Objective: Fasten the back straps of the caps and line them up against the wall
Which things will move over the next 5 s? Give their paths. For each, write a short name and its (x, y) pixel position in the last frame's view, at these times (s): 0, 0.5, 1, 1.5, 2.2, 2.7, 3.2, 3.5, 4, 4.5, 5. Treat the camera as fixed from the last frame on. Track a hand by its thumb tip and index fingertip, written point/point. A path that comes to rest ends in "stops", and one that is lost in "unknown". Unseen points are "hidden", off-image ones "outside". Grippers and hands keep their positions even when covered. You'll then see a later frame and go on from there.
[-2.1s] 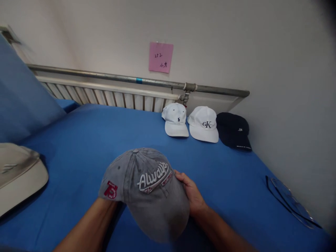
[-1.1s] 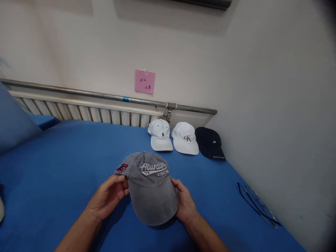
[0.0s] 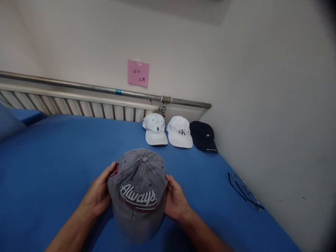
gray Always baseball cap: (138, 192) (140, 192) (140, 193) (140, 192) (141, 197) (140, 198) (140, 198) (138, 200) (134, 197) stops
left hand: (119, 166)/(126, 163) (120, 167)/(126, 165) (118, 166)/(125, 164) (124, 168)/(126, 166) (128, 179)/(132, 172) (128, 177)/(131, 171) (123, 180)/(128, 173) (119, 181)/(126, 171) (116, 176)/(118, 171) (114, 175)/(117, 168) (114, 173)/(116, 169)
right hand: (162, 174)/(154, 176) (165, 169)/(159, 169) (163, 173)/(158, 172) (165, 171)/(157, 173) (163, 181)/(155, 180) (162, 181)/(152, 178) (162, 182)/(155, 182) (160, 180)/(152, 180) (160, 177)/(149, 179) (158, 180)/(148, 180) (157, 179)/(148, 177)

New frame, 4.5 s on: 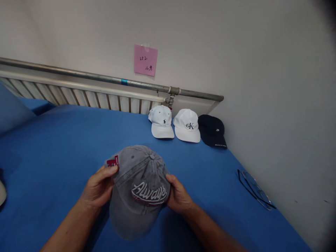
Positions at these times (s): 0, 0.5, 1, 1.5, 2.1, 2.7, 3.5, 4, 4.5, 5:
left hand: (120, 167)/(123, 160) (120, 164)/(122, 161) (120, 164)/(123, 160) (120, 165)/(124, 159) (123, 166)/(125, 159) (126, 164)/(128, 159) (128, 164)/(131, 160) (129, 165)/(131, 161) (127, 161)/(129, 157) (119, 157)/(121, 151)
right hand: (165, 174)/(154, 173) (163, 173)/(153, 170) (162, 173)/(153, 171) (161, 172)/(153, 172) (159, 173)/(150, 173) (157, 172)/(149, 172) (157, 172)/(148, 173) (157, 170)/(148, 170) (159, 169)/(149, 169) (160, 169)/(149, 170)

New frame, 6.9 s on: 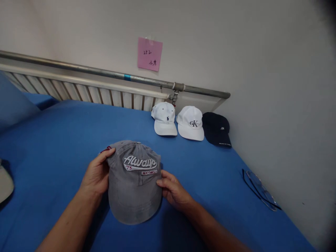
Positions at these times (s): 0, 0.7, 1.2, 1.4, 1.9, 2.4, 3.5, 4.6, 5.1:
gray Always baseball cap: (134, 180) (134, 180) (134, 180) (134, 180) (134, 180) (134, 179) (135, 179) (132, 173) (133, 174)

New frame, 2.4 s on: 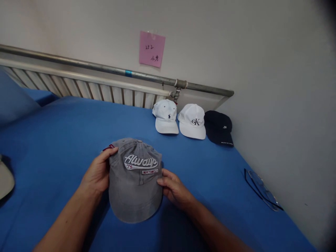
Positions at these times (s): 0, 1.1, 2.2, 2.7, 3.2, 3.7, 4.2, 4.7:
gray Always baseball cap: (135, 178) (136, 177) (133, 171) (134, 173) (139, 172) (140, 172) (138, 171) (133, 176)
left hand: (119, 151)/(122, 146) (119, 150)/(122, 147) (112, 147)/(113, 143) (113, 148)/(115, 145) (118, 147)/(125, 144) (118, 147)/(124, 145) (116, 146)/(120, 145) (112, 153)/(115, 149)
right hand: (157, 181)/(152, 174) (158, 182)/(153, 174) (158, 182)/(155, 180) (158, 183)/(155, 180) (164, 181)/(159, 177) (166, 180)/(160, 176) (163, 178)/(158, 174) (162, 184)/(157, 181)

